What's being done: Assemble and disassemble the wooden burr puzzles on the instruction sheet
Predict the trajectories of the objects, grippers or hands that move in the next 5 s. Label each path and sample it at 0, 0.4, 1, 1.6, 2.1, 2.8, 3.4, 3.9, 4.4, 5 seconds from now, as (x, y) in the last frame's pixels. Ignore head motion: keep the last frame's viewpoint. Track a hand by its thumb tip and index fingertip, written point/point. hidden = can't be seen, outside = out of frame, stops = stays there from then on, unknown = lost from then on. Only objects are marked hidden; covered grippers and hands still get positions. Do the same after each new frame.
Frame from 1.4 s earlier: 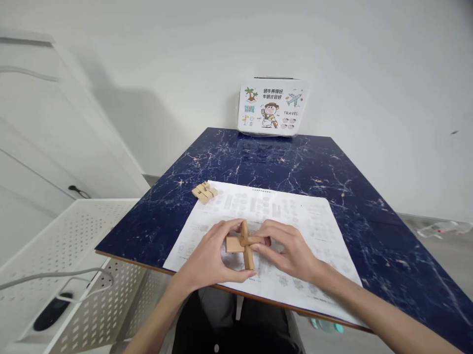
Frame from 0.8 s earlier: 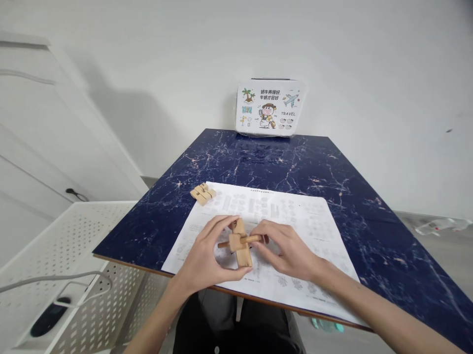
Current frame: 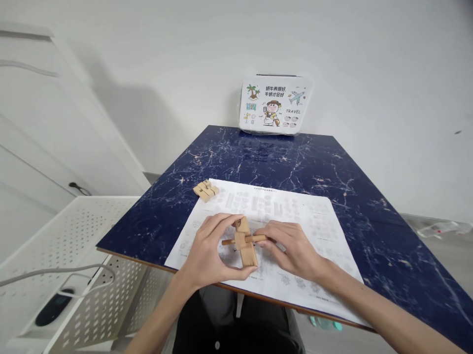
wooden puzzle slat with central slot: (240, 240) (242, 233) (246, 235) (240, 232) (250, 257) (247, 236) (247, 234) (246, 236) stops
notched wooden puzzle slat: (248, 239) (244, 238) (242, 242) (241, 239) (244, 251) (242, 240) stops
left hand: (251, 262)/(246, 218) (249, 262)/(243, 217) (248, 266)/(246, 223) (243, 258)/(240, 220) (249, 273)/(250, 228) (251, 265)/(245, 219) stops
right hand: (259, 242)/(252, 242) (258, 241)/(257, 245) (255, 248)/(257, 253) (255, 242)/(263, 257) (258, 236)/(267, 254) (256, 230)/(259, 243) stops

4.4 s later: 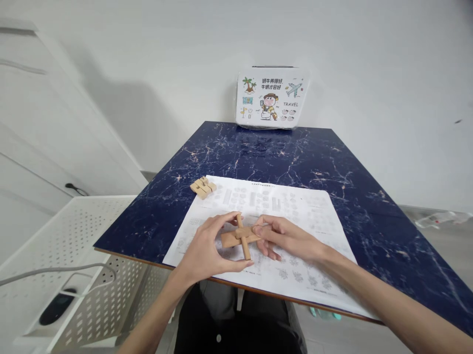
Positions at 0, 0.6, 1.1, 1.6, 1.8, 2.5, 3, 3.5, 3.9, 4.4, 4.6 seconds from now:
left hand: (248, 262)/(241, 215) (247, 261)/(240, 214) (245, 254)/(240, 212) (242, 253)/(241, 211) (243, 256)/(244, 213) (250, 262)/(244, 214) (253, 256)/(247, 212) (252, 254)/(249, 214) stops
right hand: (254, 229)/(259, 238) (252, 228)/(257, 236) (253, 224)/(257, 233) (256, 225)/(261, 236) (254, 229)/(259, 240) (254, 229)/(259, 240) (254, 227)/(255, 239) (259, 235)/(250, 233) (262, 233)/(250, 232) (263, 238)/(249, 236) (264, 238)/(249, 238)

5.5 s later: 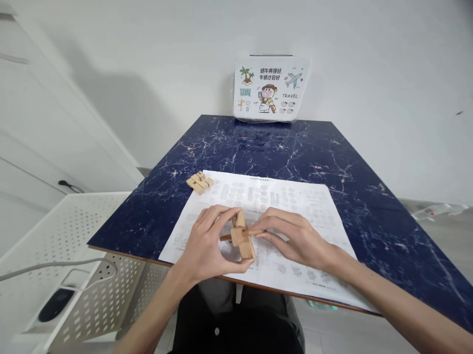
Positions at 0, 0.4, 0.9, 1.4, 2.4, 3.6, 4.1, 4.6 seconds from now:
wooden puzzle slat with side notch: (245, 238) (244, 239) (243, 238) (245, 236) (245, 228) (244, 227) (240, 227) (239, 227)
wooden puzzle slat with central slot: (237, 236) (237, 240) (237, 230) (242, 224) (250, 225) (250, 223) (243, 219) (239, 220)
notched wooden puzzle slat: (243, 234) (242, 237) (242, 233) (239, 231) (243, 225) (238, 227) stops
left hand: (247, 253)/(244, 212) (248, 254)/(244, 213) (247, 256)/(244, 212) (248, 254)/(244, 214) (250, 219)/(247, 218) (247, 252)/(244, 207) (248, 249)/(245, 207) (245, 249)/(242, 206)
right hand: (260, 236)/(251, 235) (258, 239)/(249, 236) (258, 233)/(251, 230) (254, 232)/(253, 230) (257, 223)/(255, 225) (250, 230)/(253, 238) (253, 223)/(257, 232) (252, 225)/(257, 233)

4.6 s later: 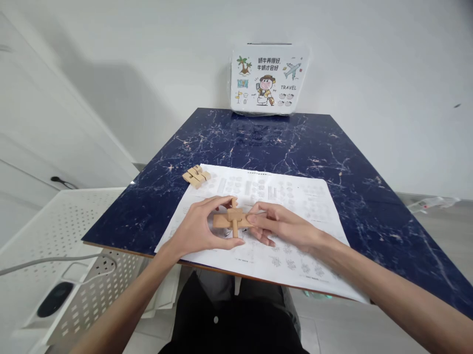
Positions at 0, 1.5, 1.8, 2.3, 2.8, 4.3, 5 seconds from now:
wooden puzzle slat with side notch: (234, 221) (235, 220) (236, 222) (236, 225) (236, 227) (246, 236) (249, 243)
wooden puzzle slat with central slot: (235, 214) (235, 214) (236, 215) (236, 218) (237, 219) (251, 228) (248, 228)
notched wooden puzzle slat: (231, 220) (231, 220) (232, 221) (232, 223) (231, 224) (235, 231) (240, 237)
left hand: (241, 242)/(238, 200) (242, 241)/(237, 200) (246, 248)/(237, 202) (245, 250)/(246, 214) (249, 252)/(245, 211) (223, 233)/(227, 236) (222, 241)/(226, 244)
right hand: (248, 219)/(253, 227) (245, 215)/(251, 223) (244, 214)/(252, 223) (244, 217)/(250, 226) (246, 218)/(249, 227) (244, 239)/(247, 232) (245, 270)/(233, 212)

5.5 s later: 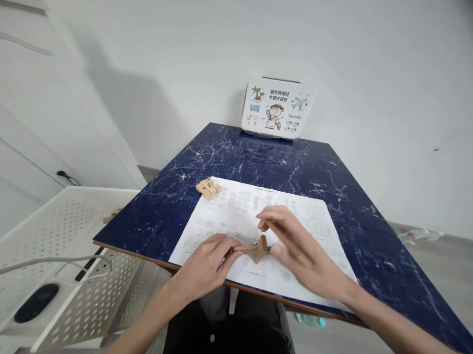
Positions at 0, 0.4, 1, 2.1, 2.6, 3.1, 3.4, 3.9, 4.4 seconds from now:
wooden puzzle slat with side notch: (289, 243) (225, 208) (218, 205) (218, 205) (218, 205) (226, 202) (219, 200) stops
wooden puzzle slat with central slot: (260, 249) (231, 238) (229, 238) (238, 220) (226, 217) (229, 212) (218, 209) stops
notched wooden puzzle slat: (250, 249) (203, 244) (203, 235) (209, 228) (236, 233) (247, 223) (237, 216) (237, 217) (232, 216)
left hand: (237, 252)/(241, 253) (208, 244)/(212, 250) (209, 235)/(210, 247) (182, 227)/(177, 245) (206, 230)/(202, 233) (228, 228)/(231, 206) (207, 224)/(221, 205) (209, 224)/(204, 231) (209, 223)/(204, 231)
right hand: (268, 244)/(257, 223) (216, 209)/(223, 205) (222, 222)/(222, 230) (233, 194)/(231, 203) (251, 217)/(246, 206) (263, 214)/(258, 212) (262, 214)/(258, 212) (265, 206)/(263, 211) (272, 198)/(274, 209)

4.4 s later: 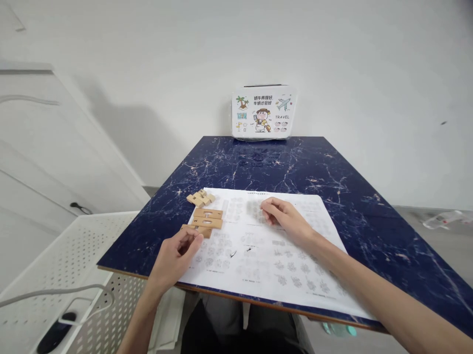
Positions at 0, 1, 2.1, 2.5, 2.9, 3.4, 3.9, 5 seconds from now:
wooden puzzle slat with side notch: (208, 213) (208, 213) (208, 213) (208, 213) (208, 213) (208, 213) (215, 222) (210, 208)
notched wooden puzzle slat: (197, 231) (202, 229) (209, 228) (209, 228) (209, 228) (209, 228) (194, 231) (196, 222)
bunch of short notched wooden pieces: (200, 199) (200, 199) (200, 199) (205, 192) (241, 204) (261, 230) (256, 230) (252, 233)
left hand: (202, 237)/(199, 245) (203, 236)/(200, 244) (203, 204)/(187, 193) (216, 195)/(202, 189) (251, 213)/(237, 199) (275, 242)/(260, 225) (227, 246)/(221, 217) (257, 250)/(254, 223)
right hand: (261, 204)/(265, 214) (264, 203)/(275, 213) (264, 203)/(274, 211) (262, 205)/(272, 212) (263, 203)/(271, 212) (266, 200)/(276, 211) (264, 242)/(256, 212) (269, 211)/(269, 216)

